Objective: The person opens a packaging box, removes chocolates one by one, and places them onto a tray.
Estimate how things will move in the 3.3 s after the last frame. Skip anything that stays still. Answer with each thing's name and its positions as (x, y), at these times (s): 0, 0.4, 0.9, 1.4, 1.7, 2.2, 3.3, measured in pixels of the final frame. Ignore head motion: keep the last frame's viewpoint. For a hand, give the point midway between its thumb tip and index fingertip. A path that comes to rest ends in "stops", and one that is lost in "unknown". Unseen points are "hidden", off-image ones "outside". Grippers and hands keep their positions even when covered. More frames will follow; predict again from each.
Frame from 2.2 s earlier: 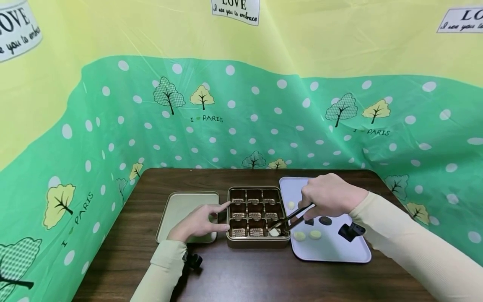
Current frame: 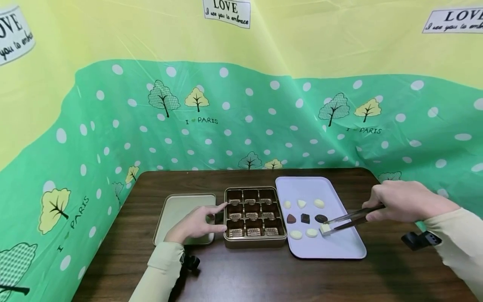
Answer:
black metal tongs: (351, 219) (352, 222) (353, 220) (353, 209) (354, 199) (355, 197) hidden
right hand: (376, 217) (377, 219) (378, 218) (376, 209) (376, 202) (377, 206) unknown

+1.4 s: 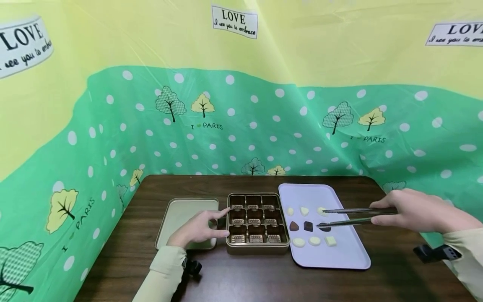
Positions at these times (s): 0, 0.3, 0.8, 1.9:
black metal tongs: (357, 216) (358, 207) (359, 205) hidden

